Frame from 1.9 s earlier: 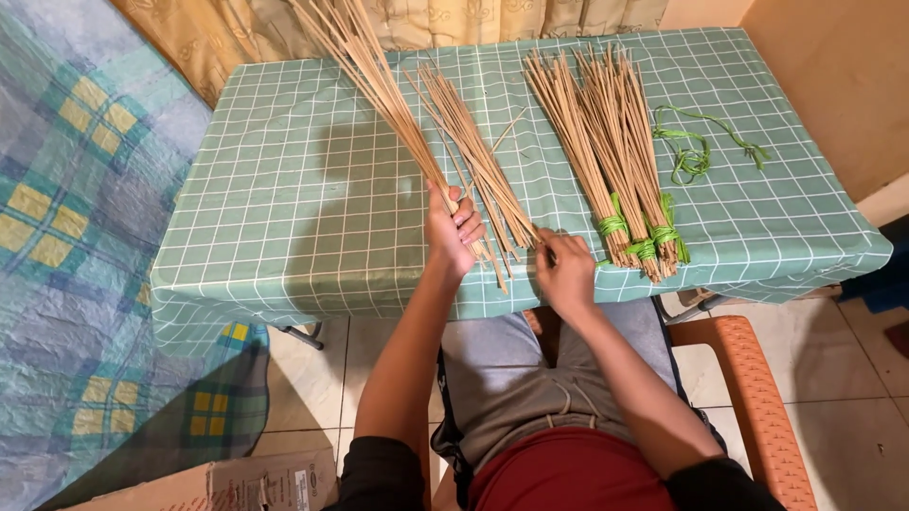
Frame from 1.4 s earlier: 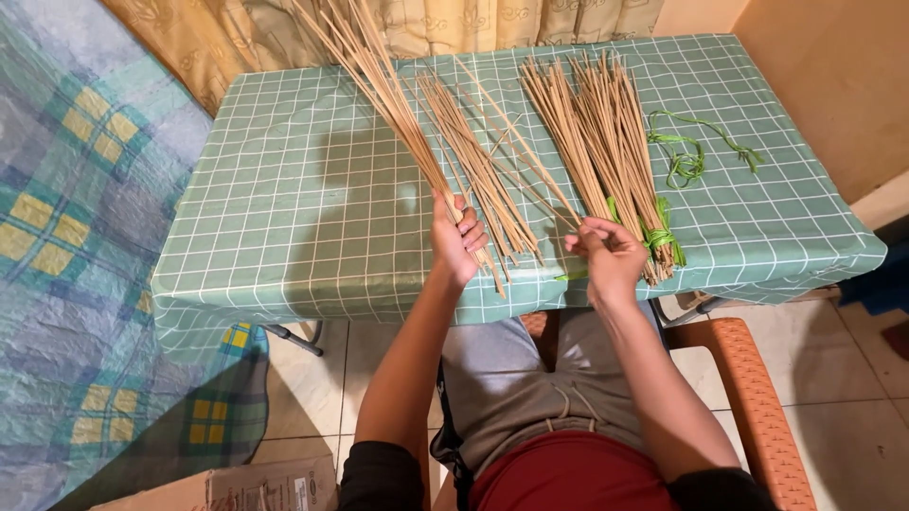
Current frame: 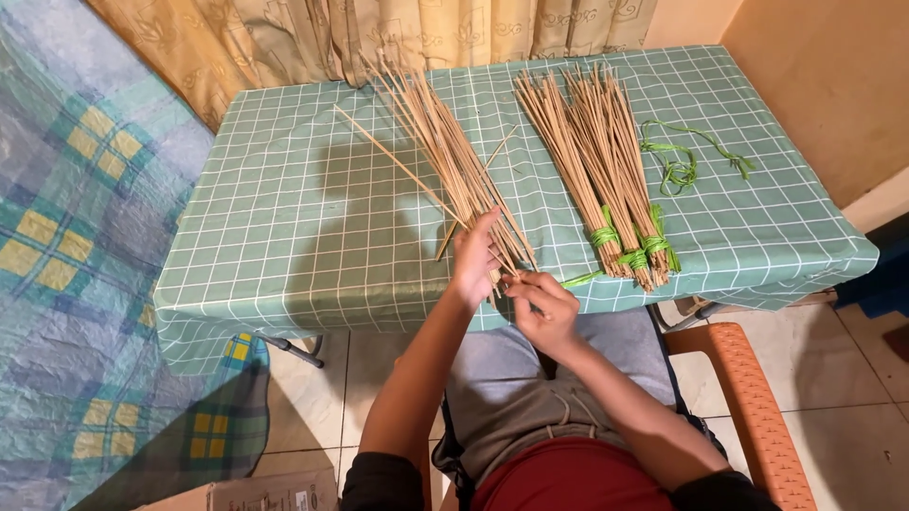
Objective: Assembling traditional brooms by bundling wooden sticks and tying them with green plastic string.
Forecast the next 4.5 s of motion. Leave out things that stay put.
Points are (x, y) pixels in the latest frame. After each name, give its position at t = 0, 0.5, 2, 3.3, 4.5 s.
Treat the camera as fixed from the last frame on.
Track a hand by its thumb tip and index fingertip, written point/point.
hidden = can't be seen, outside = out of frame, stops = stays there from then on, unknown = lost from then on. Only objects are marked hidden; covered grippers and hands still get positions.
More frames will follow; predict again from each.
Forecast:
bundle of wooden sticks: (449, 168) (443, 145) (414, 133) (416, 143) (371, 174)
left hand: (499, 209)/(486, 230) (490, 202)/(492, 234) (478, 204)/(473, 226) (474, 205)/(469, 226) (423, 193)/(445, 220)
right hand: (515, 284)/(506, 295) (505, 297)/(497, 307) (513, 239)/(520, 242) (571, 229)/(571, 236) (538, 259)/(520, 270)

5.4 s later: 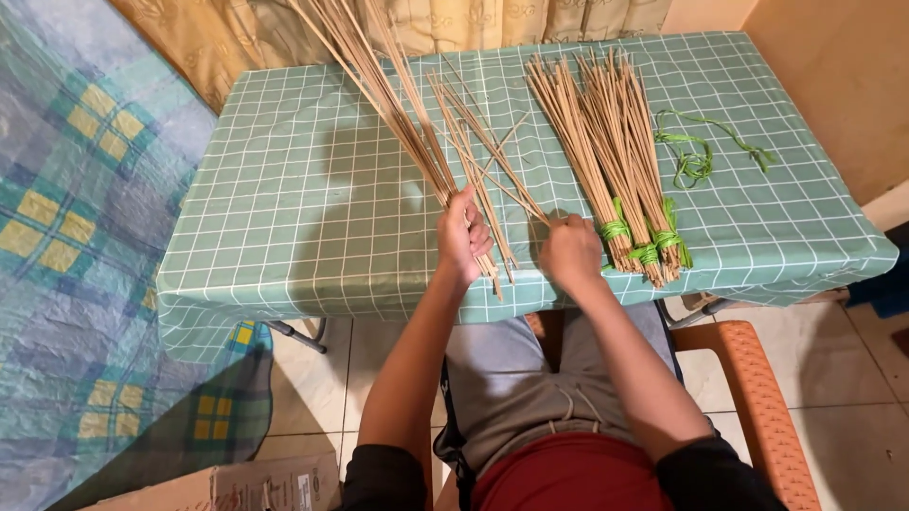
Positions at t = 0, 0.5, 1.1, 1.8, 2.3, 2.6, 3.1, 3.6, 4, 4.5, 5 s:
bundle of wooden sticks: (409, 139) (413, 136) (419, 133) (447, 140) (408, 141) (448, 151) (374, 142) (382, 139) (404, 135) (436, 144) (376, 154)
loose wooden sticks: (476, 168) (476, 168) (476, 168) (476, 168) (476, 168) (476, 168) (476, 168) (494, 157) (525, 154) hidden hidden
left hand: (466, 185)/(470, 219) (471, 188)/(470, 218) (475, 192)/(472, 220) (488, 187)/(496, 223) (463, 183)/(482, 215) (520, 201)/(527, 242) (445, 181)/(445, 217) (454, 187)/(451, 221) (462, 184)/(467, 208) (507, 199)/(500, 217) (458, 187)/(480, 222)
right hand: (546, 247)/(553, 232) (560, 234)/(569, 214) (595, 222)/(596, 218) (509, 275)/(507, 270) (522, 274)/(518, 283) (565, 249)/(543, 238) (497, 265)/(516, 228) (541, 231)/(550, 226) (558, 227)/(565, 249) (507, 252)/(511, 271) (502, 257)/(516, 274)

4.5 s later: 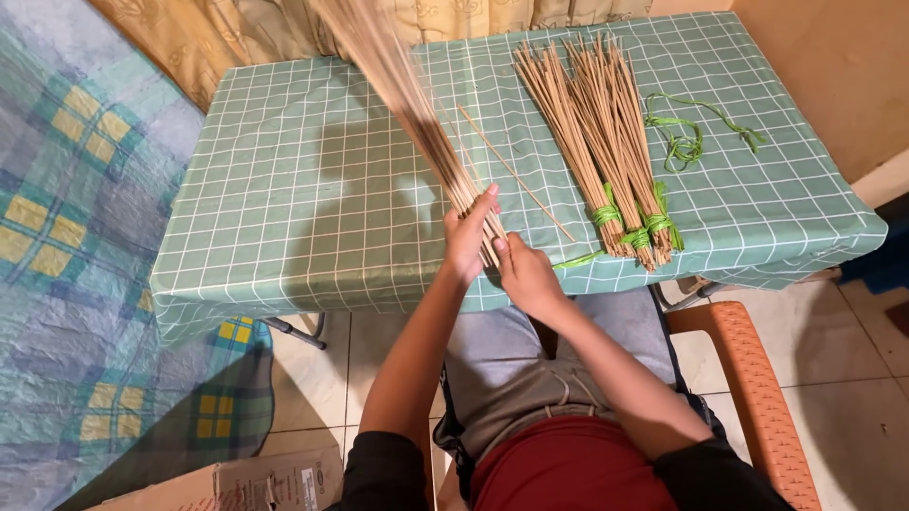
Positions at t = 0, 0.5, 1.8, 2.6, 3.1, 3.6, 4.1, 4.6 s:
bundle of wooden sticks: (425, 133) (364, 146) (443, 136) (433, 128) (381, 147) (395, 137) (380, 179) (386, 206)
left hand: (498, 187)/(492, 205) (448, 176)/(472, 211) (444, 180)/(487, 210) (493, 186)/(492, 219) (470, 179)/(475, 227) (486, 181)/(506, 210) (514, 206)/(537, 240) (513, 220)/(523, 223)
right hand: (500, 240)/(505, 259) (495, 245)/(509, 262) (568, 242)/(569, 201) (506, 259)/(499, 246) (560, 244)/(527, 240) (510, 276)/(515, 216) (542, 256)/(544, 249) (563, 263)/(553, 245)

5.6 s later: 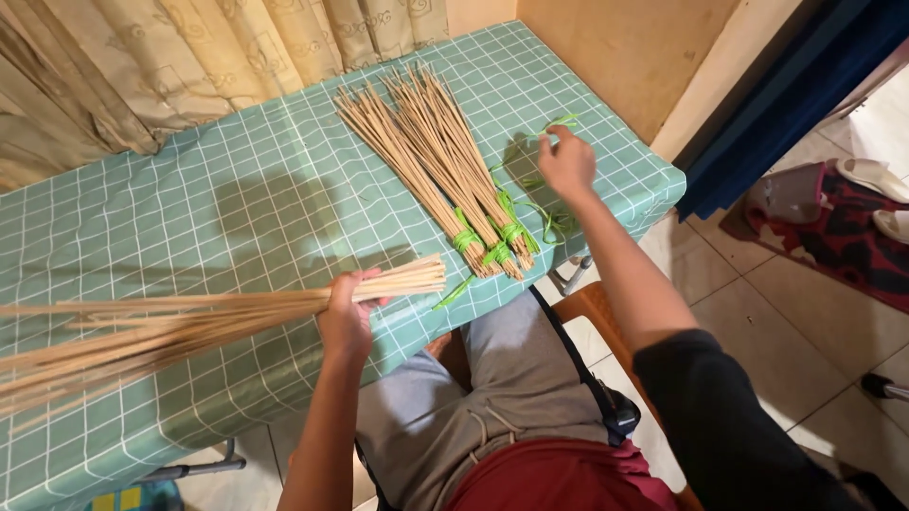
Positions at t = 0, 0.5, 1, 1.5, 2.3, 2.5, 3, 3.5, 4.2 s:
bundle of wooden sticks: (220, 315) (191, 352) (238, 345) (244, 341) (187, 381) (211, 327) (255, 322) (273, 312) (213, 327)
green plastic string: (540, 173) (521, 169) (366, 193) (358, 232) (379, 267) (412, 294) (398, 290) (401, 300) (403, 283)
left hand: (360, 274)/(367, 276) (342, 269)/(348, 272) (339, 274)/(365, 265) (342, 271)/(367, 260) (340, 268)/(363, 268) (375, 287)/(391, 291) (358, 276)/(376, 276) (363, 284)/(386, 293) (370, 278)/(385, 282)
right hand: (539, 142)/(542, 133) (538, 142)/(534, 132) (405, 241)/(407, 204) (384, 278)/(396, 259) (417, 324)/(410, 334) (416, 247)/(410, 254) (406, 303)/(417, 304) (427, 284)/(423, 287) (430, 283)/(428, 287)

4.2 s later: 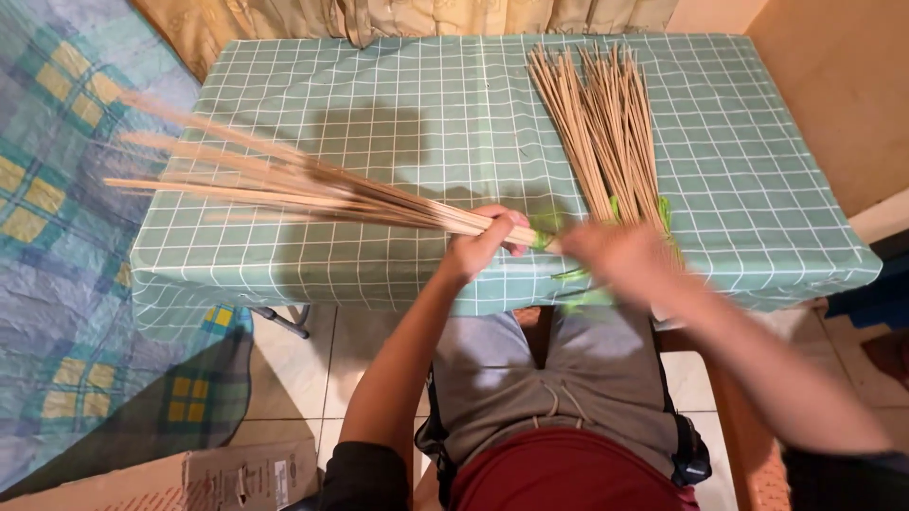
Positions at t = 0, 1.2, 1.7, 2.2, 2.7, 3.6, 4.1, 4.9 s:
bundle of wooden sticks: (376, 202) (361, 199) (362, 199) (381, 200) (356, 222) (365, 193) (363, 232) (360, 223)
green plastic string: (543, 236) (536, 230) (528, 226) (522, 227) (543, 229) (535, 227) stops
left hand: (514, 219)/(524, 228) (507, 204)/(515, 218) (499, 200)/(510, 214) (490, 197)/(496, 207) (523, 217)/(528, 215) (537, 226)/(531, 223) (520, 210)/(520, 205) (531, 219)/(536, 224)
right hand: (572, 245)/(568, 248) (533, 303)/(540, 309) (536, 298)/(538, 306) (535, 298)/(522, 287) (556, 216)/(553, 210) (543, 231)/(541, 225) (564, 226)/(563, 217) (542, 232)/(562, 215)

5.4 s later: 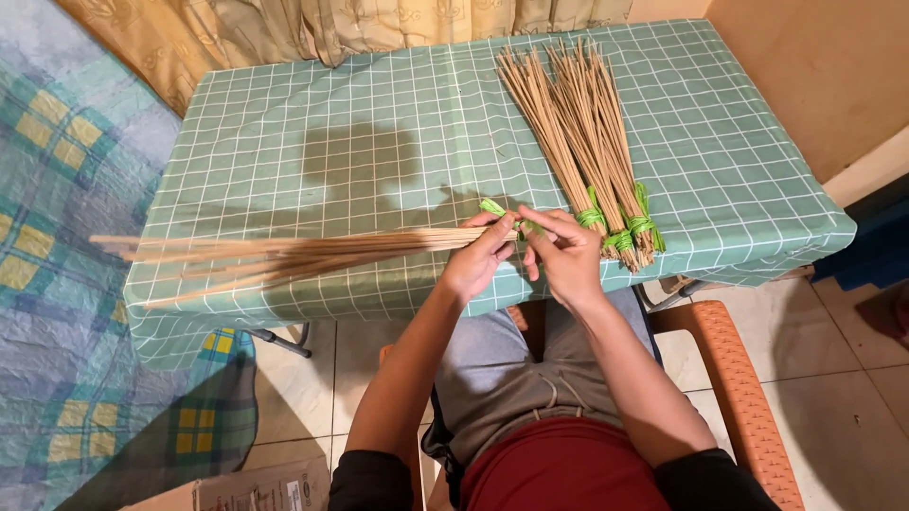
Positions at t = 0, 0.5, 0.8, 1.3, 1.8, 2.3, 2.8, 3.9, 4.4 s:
bundle of wooden sticks: (348, 246) (353, 242) (351, 242) (353, 233) (343, 240) (330, 228) (345, 194) (369, 156) (488, 159)
green plastic string: (514, 223) (510, 234) (508, 233) (509, 233) (518, 219) (524, 230) (528, 241) (518, 252) (532, 265)
left hand: (512, 219)/(516, 221) (509, 211)/(513, 215) (509, 210)/(518, 213) (522, 217)/(526, 222) (536, 223)/(529, 236) (534, 230)/(526, 243) (528, 230)/(521, 243) (511, 216)/(500, 226) (512, 215)/(518, 212)
right hand: (526, 226)/(525, 211) (524, 241)/(511, 228) (526, 238)/(507, 229) (518, 242)/(514, 235) (539, 224)/(540, 216) (538, 234)/(530, 221) (526, 253)/(538, 250) (531, 270)/(545, 286) (516, 269)/(531, 212)

